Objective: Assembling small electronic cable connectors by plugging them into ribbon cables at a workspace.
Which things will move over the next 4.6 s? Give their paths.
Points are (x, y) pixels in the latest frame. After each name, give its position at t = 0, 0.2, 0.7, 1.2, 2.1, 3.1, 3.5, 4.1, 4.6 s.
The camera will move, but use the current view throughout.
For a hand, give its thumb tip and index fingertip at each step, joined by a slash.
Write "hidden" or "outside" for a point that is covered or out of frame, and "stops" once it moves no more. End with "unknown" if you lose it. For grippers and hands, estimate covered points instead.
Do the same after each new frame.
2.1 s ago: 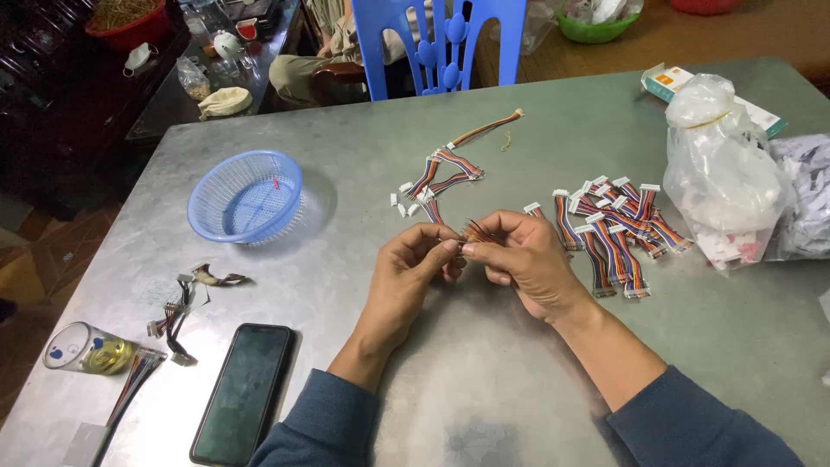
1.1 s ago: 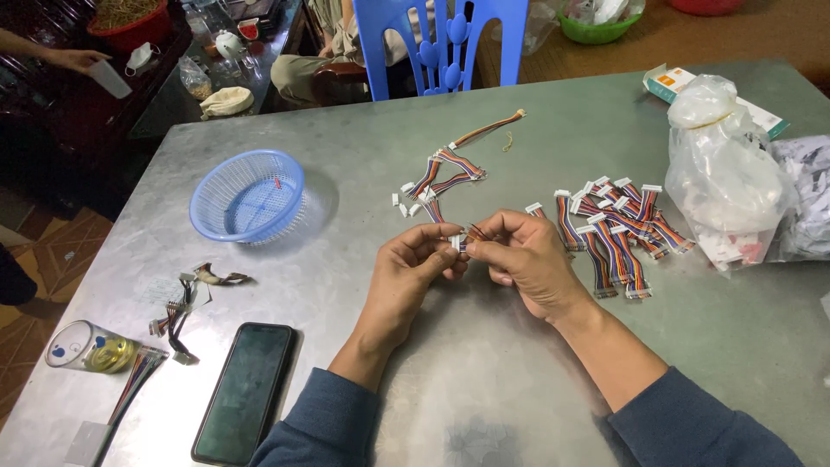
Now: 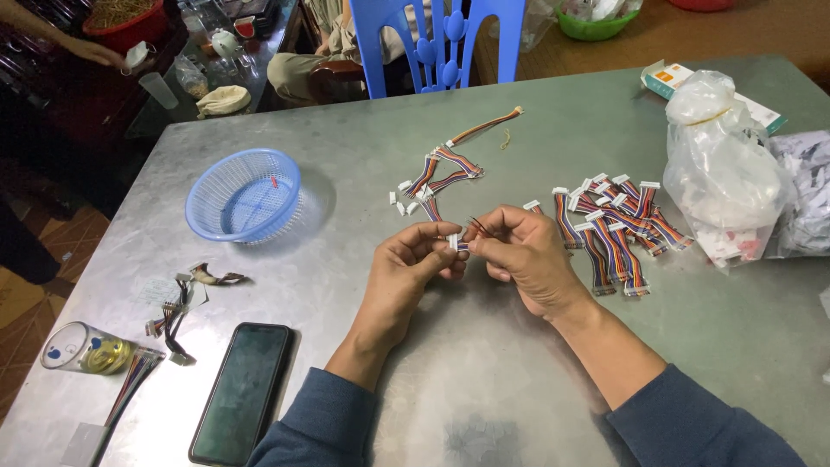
multicolored ribbon cable: (476, 230) (474, 231) (465, 237) (473, 236) (466, 238) (466, 246) (466, 241) (465, 243) (464, 248)

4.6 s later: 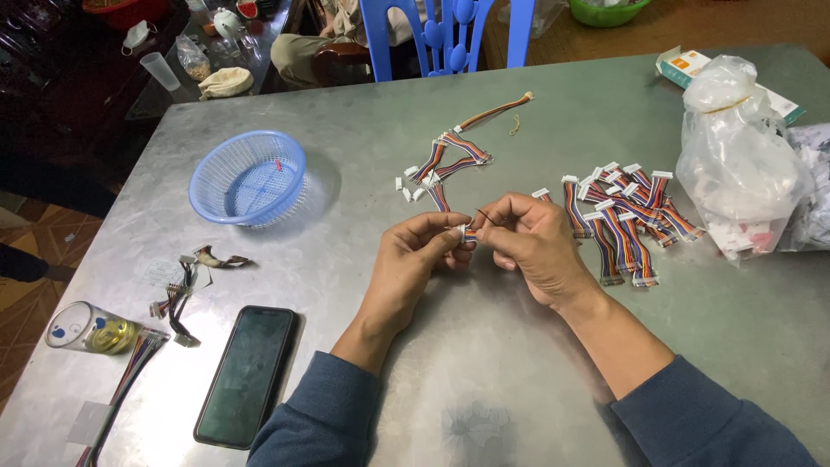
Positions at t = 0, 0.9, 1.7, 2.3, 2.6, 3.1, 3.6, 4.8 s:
multicolored ribbon cable: (472, 235) (470, 233) (473, 235) (471, 236) (470, 236) (470, 236) (462, 234) (521, 211)
small white connector: (462, 232) (461, 233) (462, 233) (462, 234) (461, 234) (461, 235) (456, 229) (507, 201)
left hand: (460, 233)/(466, 220) (460, 233)/(469, 222) (460, 234)/(466, 222) (458, 233)/(467, 223) (458, 234)/(467, 224) (458, 233)/(467, 224) (456, 232)/(462, 217) (427, 242)/(427, 206)
right hand: (474, 235)/(483, 233) (470, 233)/(477, 234) (475, 232)/(485, 230) (475, 237)/(480, 235) (474, 235)/(482, 232) (473, 237)/(480, 232) (468, 239)/(471, 232) (475, 260)/(467, 246)

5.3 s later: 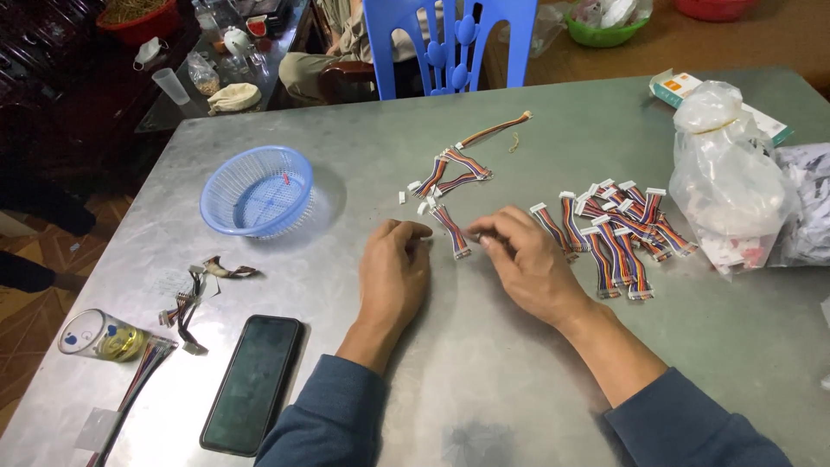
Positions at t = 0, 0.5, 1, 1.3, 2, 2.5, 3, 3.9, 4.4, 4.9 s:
multicolored ribbon cable: (472, 236) (472, 222) (484, 224) (499, 227) (503, 221) (490, 231) (488, 233) (485, 238) (482, 240) (481, 232)
left hand: (423, 248)/(429, 237) (472, 246)/(469, 245) (468, 243)/(471, 249) (413, 231)/(423, 225) (458, 246)/(454, 240) (452, 234)/(454, 224) stops
right hand: (483, 239)/(468, 230) (477, 229)/(472, 221) (470, 233)/(477, 234) (486, 220)/(489, 221) (476, 231)/(479, 228) (468, 237)/(471, 237) (468, 242)/(468, 237) (463, 248)/(465, 243) (460, 252)/(463, 246) (468, 239)/(467, 239)

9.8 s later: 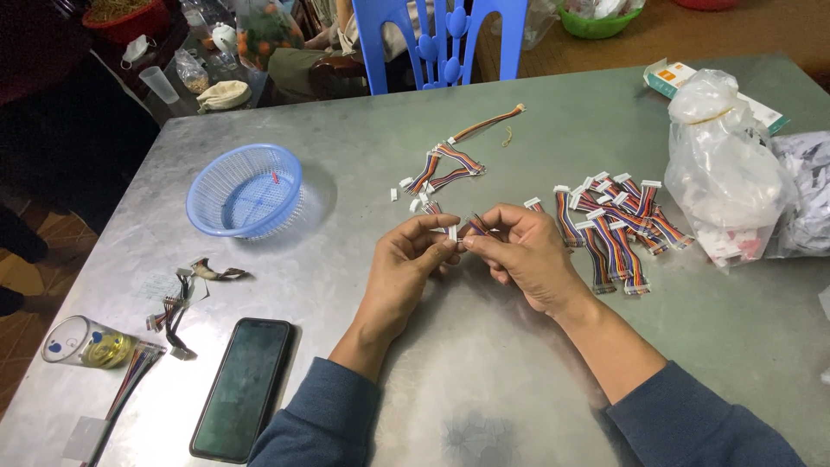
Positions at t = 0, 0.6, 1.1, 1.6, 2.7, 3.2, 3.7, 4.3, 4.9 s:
right hand: (462, 243)/(466, 237) (463, 240)/(463, 238) (465, 241)/(470, 234) (467, 247)/(468, 238) (462, 240)/(463, 237) (459, 240)/(461, 238) (464, 239)/(464, 242) (467, 222)/(470, 240) (466, 230)/(467, 243)

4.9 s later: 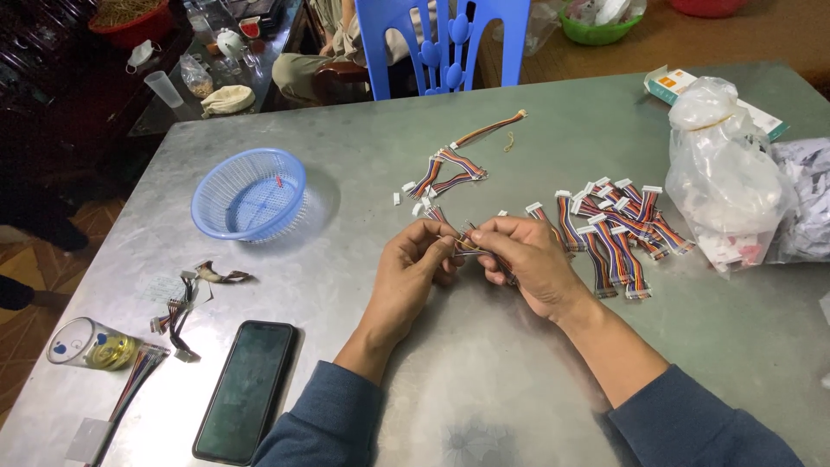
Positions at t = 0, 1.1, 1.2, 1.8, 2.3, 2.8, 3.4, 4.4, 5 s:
right hand: (468, 234)/(470, 247) (468, 243)/(469, 237) (469, 244)/(471, 238) (464, 251)/(471, 246) (457, 255)/(466, 250) (467, 248)/(471, 242) stops

